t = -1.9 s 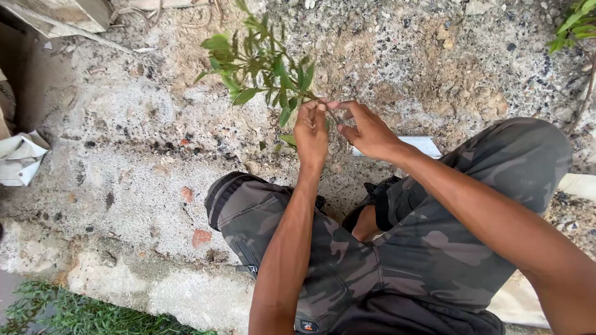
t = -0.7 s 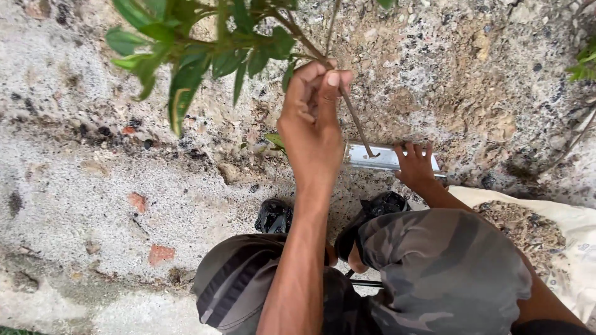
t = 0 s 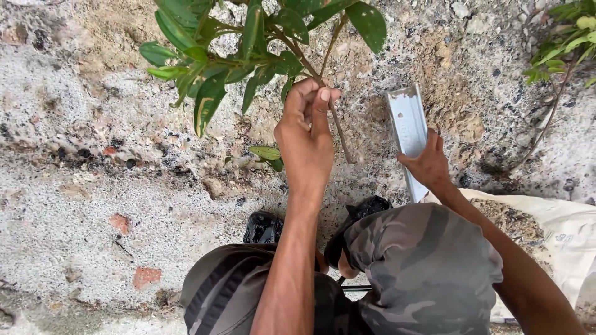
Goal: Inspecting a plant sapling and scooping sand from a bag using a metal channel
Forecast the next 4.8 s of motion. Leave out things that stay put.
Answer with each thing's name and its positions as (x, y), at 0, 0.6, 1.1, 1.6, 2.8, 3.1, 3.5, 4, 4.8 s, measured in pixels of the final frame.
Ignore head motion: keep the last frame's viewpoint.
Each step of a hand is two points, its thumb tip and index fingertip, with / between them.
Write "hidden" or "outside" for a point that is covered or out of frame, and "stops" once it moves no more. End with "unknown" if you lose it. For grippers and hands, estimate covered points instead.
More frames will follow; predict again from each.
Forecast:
leafy green sapling: (256, 48) (277, 49) (245, 52) (270, 53) (306, 48) (340, 52) (402, 85) (357, 114) (343, 121)
silver metal channel: (412, 141) (403, 136) (418, 120) (406, 133) (427, 108) (475, 139) (549, 268) (565, 315) (592, 303)
left hand: (318, 100)/(322, 84) (333, 95)/(337, 81) (310, 96)/(309, 83) (336, 93)/(331, 75) (347, 95)/(348, 83) (357, 111)/(362, 101) (371, 161)/(371, 145) (362, 179)/(357, 169) (346, 175)/(342, 169)
right hand: (396, 157)/(426, 132) (386, 143)/(416, 127) (397, 134)/(434, 112) (392, 142)/(422, 115) (414, 115)/(439, 95) (459, 159)/(493, 136) (541, 281)/(589, 261) (563, 323)/outside (573, 313)/(587, 282)

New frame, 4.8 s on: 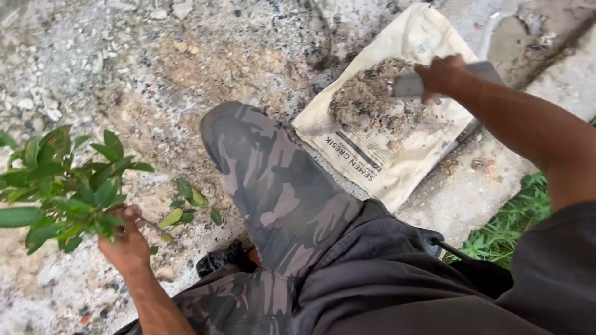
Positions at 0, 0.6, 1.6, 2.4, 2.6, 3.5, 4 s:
leafy green sapling: (70, 191) (37, 207) outside outside outside (114, 158) hidden
silver metal channel: (445, 81) (247, 43) (141, 117) (123, 113) (118, 102) (421, 135) (489, 123)
left hand: (130, 207)/(128, 205) (110, 214)/(104, 210) outside outside outside (143, 176)/(147, 184) unknown
right hand: (429, 105)/(419, 74) (249, 70)/(233, 27) (141, 133)/(137, 102) (117, 127)/(117, 97) (119, 116)/(108, 84) (403, 135)/(429, 115) (474, 105)/(499, 106)

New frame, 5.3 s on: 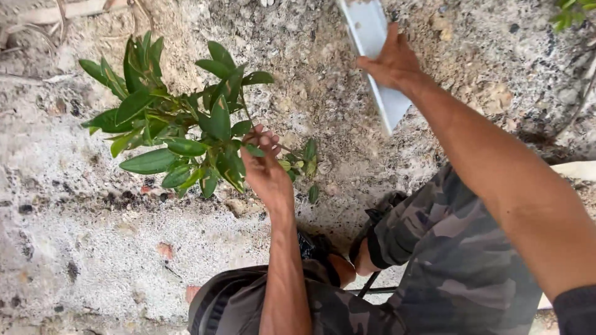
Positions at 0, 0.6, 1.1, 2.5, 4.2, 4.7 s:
leafy green sapling: (186, 123) (156, 131) (151, 137) (170, 129) (219, 181) hidden
silver metal channel: (375, 58) (372, 50) (380, 49) (427, 76) outside outside
left hand: (266, 142)/(260, 131) (256, 134)/(250, 125) (254, 135)/(249, 125) (276, 133)/(270, 122) (254, 177)/(253, 162) unknown
right hand: (356, 67)/(386, 34) (347, 48)/(376, 10) (352, 50)/(380, 12) (406, 79)/(429, 44) outside outside

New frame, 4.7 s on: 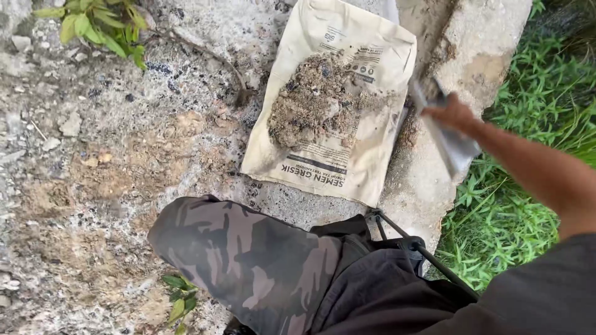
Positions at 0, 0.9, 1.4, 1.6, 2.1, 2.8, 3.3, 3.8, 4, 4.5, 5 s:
silver metal channel: (447, 128) (378, 83) outside (20, 332) (135, 293) (56, 226) (91, 213) stops
right hand: (408, 112)/(440, 100) (360, 91)/(380, 59) (12, 279)/outside (71, 324)/(9, 313) (155, 300)/(113, 295) (90, 242)/(37, 232) outside outside outside outside (122, 331)/(117, 334)

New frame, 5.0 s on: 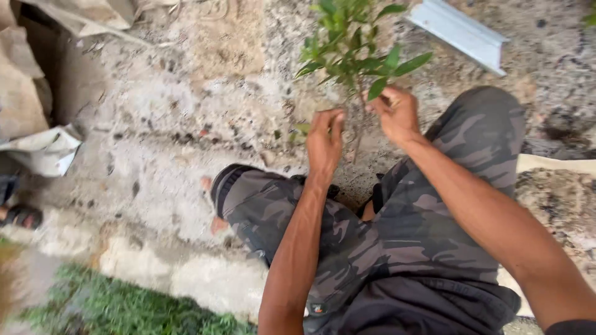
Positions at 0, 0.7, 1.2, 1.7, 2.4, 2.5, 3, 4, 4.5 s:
leafy green sapling: (356, 51) (336, 69) (348, 75) (360, 82) (405, 85) (406, 83) (367, 78) (332, 63) (326, 51)
left hand: (338, 118)/(340, 110) (342, 113)/(337, 100) (342, 115)/(333, 101) (341, 123)/(337, 111) (350, 126)/(352, 115) (352, 125)/(353, 115) (348, 127)/(343, 120) (336, 117)/(337, 115) (335, 112)/(331, 106)
right hand: (374, 99)/(371, 96) (370, 104)/(368, 102) (360, 105)/(360, 103) (365, 116)/(356, 103) (362, 101)/(363, 103) (362, 104)/(362, 106) (360, 112)/(354, 110) (351, 123)/(348, 112) (344, 116)/(345, 106)

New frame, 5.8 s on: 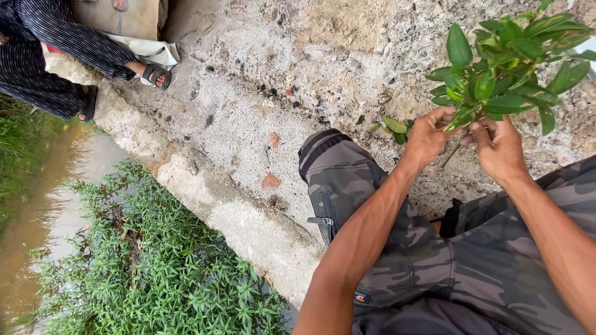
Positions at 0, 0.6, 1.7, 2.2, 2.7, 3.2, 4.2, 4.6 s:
leafy green sapling: (503, 73) (494, 83) (506, 90) (504, 89) (532, 69) (539, 66) (535, 63) (538, 59)
left hand: (462, 128)/(461, 117) (457, 124)/(456, 120) (443, 122)/(442, 114) (440, 122)/(440, 113) (467, 121)/(469, 114) (464, 118)/(464, 111) stops
right hand: (471, 129)/(474, 122) (480, 132)/(472, 137) (522, 143)/(516, 141) (494, 133)/(487, 131) (490, 128)/(483, 122) (490, 123)/(494, 118) (490, 119)/(491, 118) (493, 118)/(496, 113)

